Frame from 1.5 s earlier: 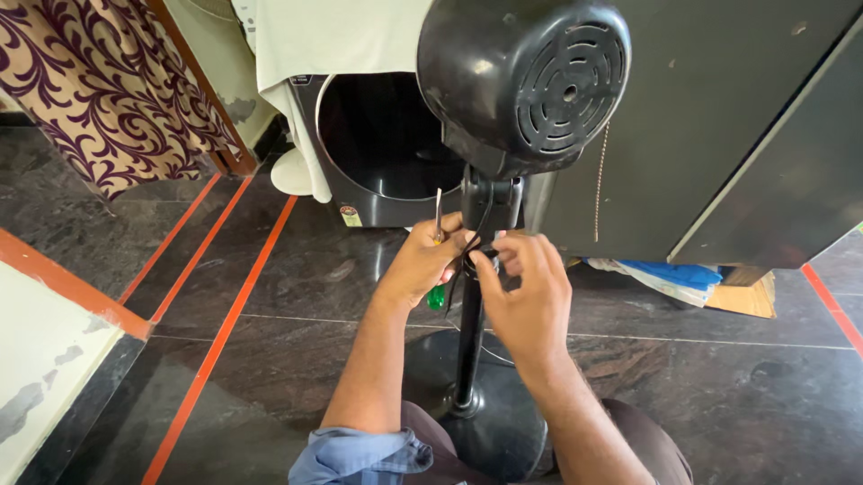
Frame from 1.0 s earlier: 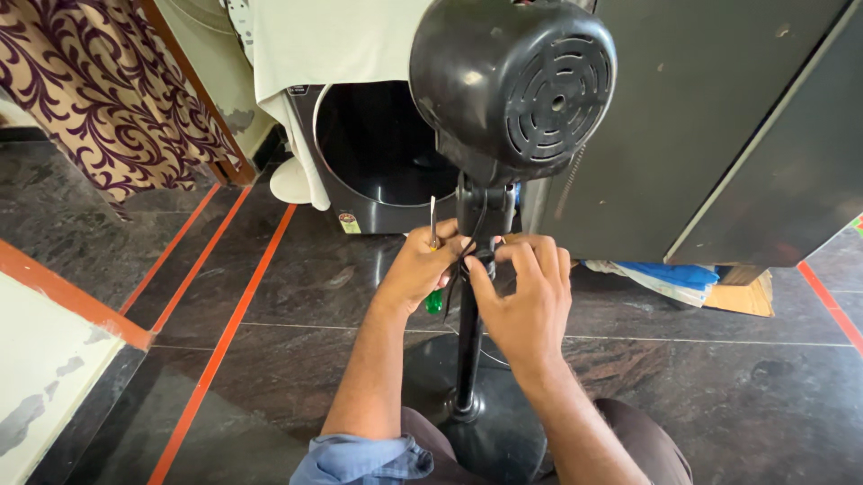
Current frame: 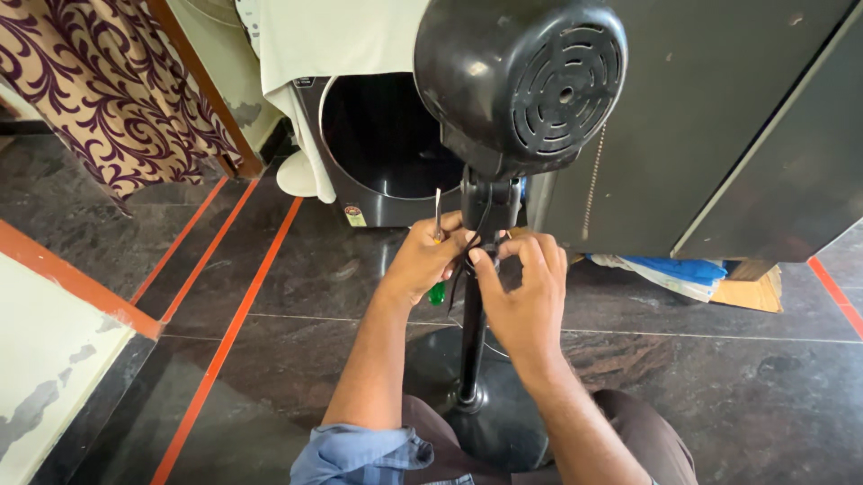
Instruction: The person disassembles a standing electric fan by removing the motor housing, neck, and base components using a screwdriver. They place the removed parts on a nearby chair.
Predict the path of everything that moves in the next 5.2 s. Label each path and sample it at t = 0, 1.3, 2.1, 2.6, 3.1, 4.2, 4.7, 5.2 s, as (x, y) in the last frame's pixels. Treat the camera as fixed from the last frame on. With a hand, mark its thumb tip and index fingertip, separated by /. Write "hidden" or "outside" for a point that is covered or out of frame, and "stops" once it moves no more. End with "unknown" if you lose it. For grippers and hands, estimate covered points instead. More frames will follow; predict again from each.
right hand: (479, 255)/(502, 249) (481, 258)/(504, 247) (475, 251)/(489, 241) (487, 243)/(501, 243) (479, 256)/(486, 247) (477, 255)/(493, 238) (478, 251)/(478, 235) (477, 259)/(478, 236)

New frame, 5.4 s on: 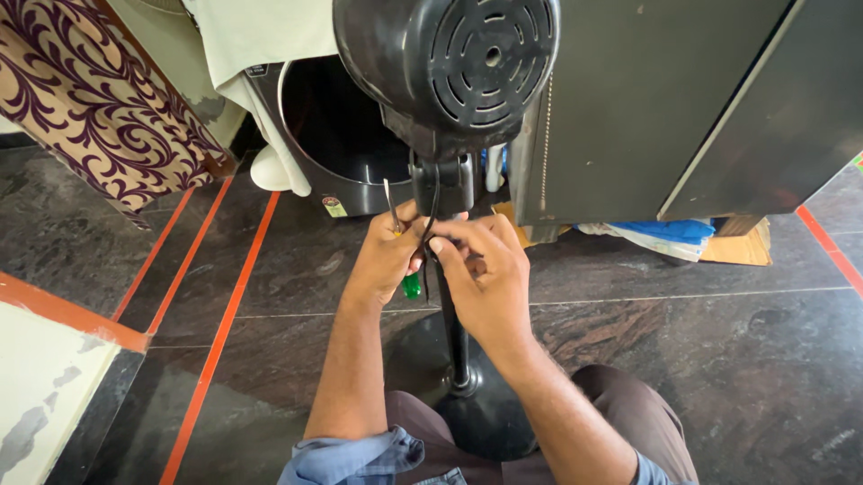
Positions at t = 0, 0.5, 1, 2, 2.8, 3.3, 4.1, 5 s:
green-handled screwdriver: (402, 238) (400, 240) (398, 240) (396, 240) (401, 245) (403, 237) (373, 237) (293, 308)
small black screw knob: hidden (445, 247) (447, 243) (444, 246) hidden hidden hidden (334, 275)
left hand: (430, 218)/(444, 210) (429, 219)/(445, 216) (430, 218)/(447, 212) (429, 218)/(444, 213) (417, 212)/(438, 212) (425, 201)/(433, 217) (414, 206)/(417, 199) (329, 267)/(331, 253)
right hand: (438, 242)/(438, 227) (443, 256)/(434, 236) (434, 250)/(447, 240) (447, 252)/(443, 240) (471, 220)/(480, 209) (463, 213)/(463, 207) (454, 242)/(455, 202) (431, 228)/(440, 205)

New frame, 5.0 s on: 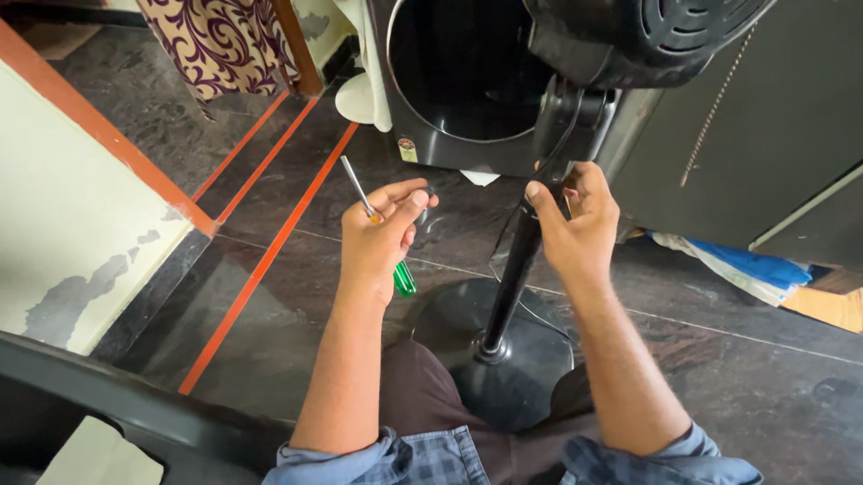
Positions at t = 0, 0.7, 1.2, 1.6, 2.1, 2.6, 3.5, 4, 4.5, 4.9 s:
green-handled screwdriver: (379, 226) (371, 243) (178, 322) outside outside outside outside (191, 323) (392, 225) (414, 196)
small black screw knob: (425, 206) (416, 213) (220, 271) outside outside outside outside outside hidden hidden
left hand: (424, 196)/(426, 184) (422, 226)/(421, 199) (246, 275)/(238, 256) (21, 439)/outside outside outside outside (151, 313)/(173, 303) (398, 209)/(420, 211) (432, 161)/(447, 185)
right hand: (532, 185)/(548, 165) (534, 218)/(541, 208) (260, 284)/(248, 260) (87, 469)/(21, 429) outside outside outside (220, 360)/(206, 339) (393, 256)/(385, 233) (555, 149)/(578, 148)

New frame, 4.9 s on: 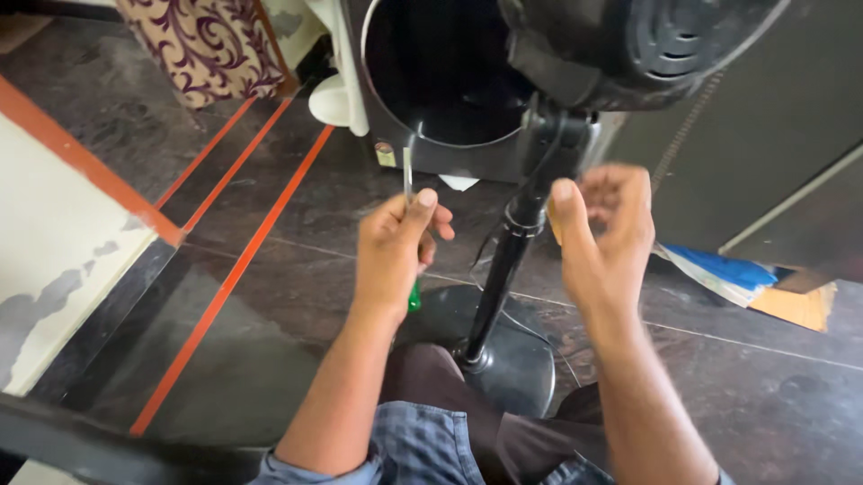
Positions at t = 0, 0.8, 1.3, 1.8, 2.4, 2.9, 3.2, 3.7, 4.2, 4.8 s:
green-handled screwdriver: (410, 229) (522, 180) (521, 174) (518, 166) (523, 156) (546, 131) (569, 125) (610, 192) (675, 258) (746, 328)
black fan motor housing: (634, 43) (735, 6) (760, 11) outside outside outside outside outside outside outside
left hand: (430, 193)/(445, 216) (570, 142)/(574, 134) (570, 135)/(575, 140) (580, 129)/(580, 137) (594, 121)/(592, 132) (636, 89)/(628, 99) (664, 91)/(654, 103) (698, 186)/(695, 188) (742, 274)/(728, 280) (792, 354)/(802, 328)
right hand: (564, 183)/(586, 181) (578, 166)/(585, 132) (570, 174)/(587, 129) (575, 174)/(596, 112) (570, 164)/(570, 143) (608, 138)/(618, 93) (633, 141)/(649, 98) (669, 218)/(689, 174) (715, 305)/(727, 277) (782, 393)/(795, 367)

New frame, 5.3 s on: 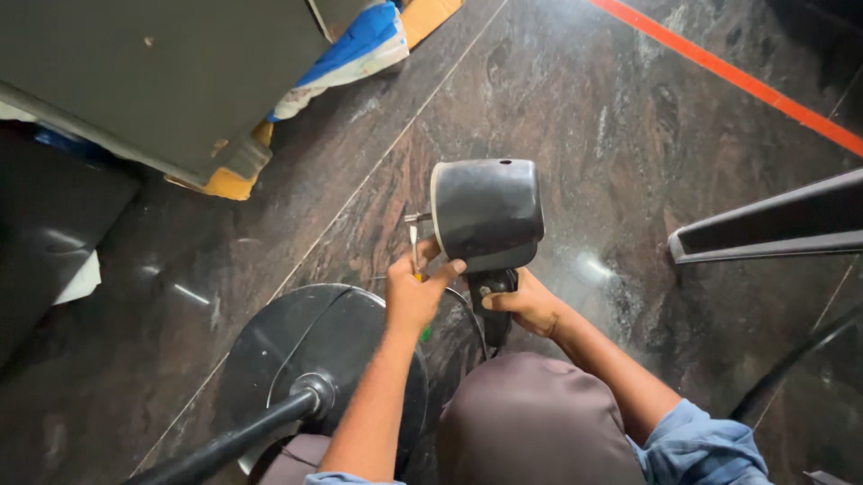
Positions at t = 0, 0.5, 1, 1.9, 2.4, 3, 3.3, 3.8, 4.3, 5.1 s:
green-handled screwdriver: (418, 279) (445, 280) (456, 278) (461, 273) (464, 275) (472, 270) (470, 268) (383, 274) (161, 410) outside
black fan motor housing: (487, 210) (496, 227) (496, 235) (503, 239) (506, 241) (513, 237) stops
black fan stand pole with round base: (216, 449) (216, 449) (216, 449) (216, 449) (216, 449) (216, 449) (216, 449) (216, 449) (216, 449) (244, 390)
left hand: (459, 267)/(447, 239) (475, 267)/(472, 259) (480, 266)/(474, 265) (485, 266)/(480, 258) (489, 267)/(481, 258) (494, 262)/(481, 245) (494, 264)/(480, 250) (388, 249)/(397, 239) (140, 396)/(167, 360) outside
right hand: (489, 305)/(470, 273) (492, 298)/(477, 285) (495, 295)/(483, 284) (497, 294)/(484, 286) (502, 294)/(489, 286) (503, 291)/(508, 272) (504, 291)/(514, 276) (491, 271)/(492, 248) (186, 449)/(183, 408) outside

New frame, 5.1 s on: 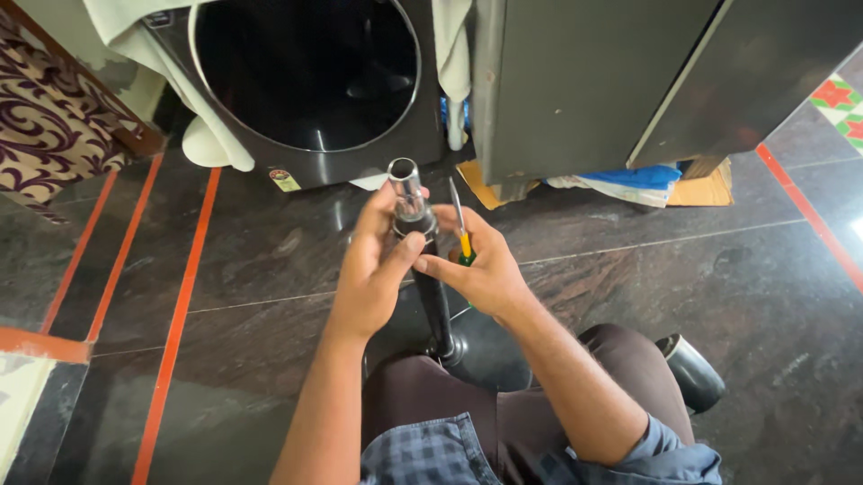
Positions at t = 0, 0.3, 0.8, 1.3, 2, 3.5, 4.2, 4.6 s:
green-handled screwdriver: (464, 240) (468, 245) (474, 249) (465, 265) (462, 261) (462, 255) stops
black fan stand pole with round base: (431, 294) (440, 292) (440, 297) (439, 312) (439, 328) (434, 322) (434, 305) (437, 301)
left hand: (417, 238)/(403, 183) (433, 231)/(428, 195) (438, 240)/(422, 201) (461, 234)/(455, 232) (447, 201)/(441, 211) (452, 212)/(401, 199) (451, 210)/(392, 196) (430, 229)/(394, 174)
right hand: (414, 263)/(423, 212) (422, 264)/(428, 234) (429, 270)/(435, 241) (429, 294)/(432, 266) (427, 274)/(426, 253) (426, 266)/(431, 259) (421, 267)/(426, 251) (419, 270)/(423, 243)

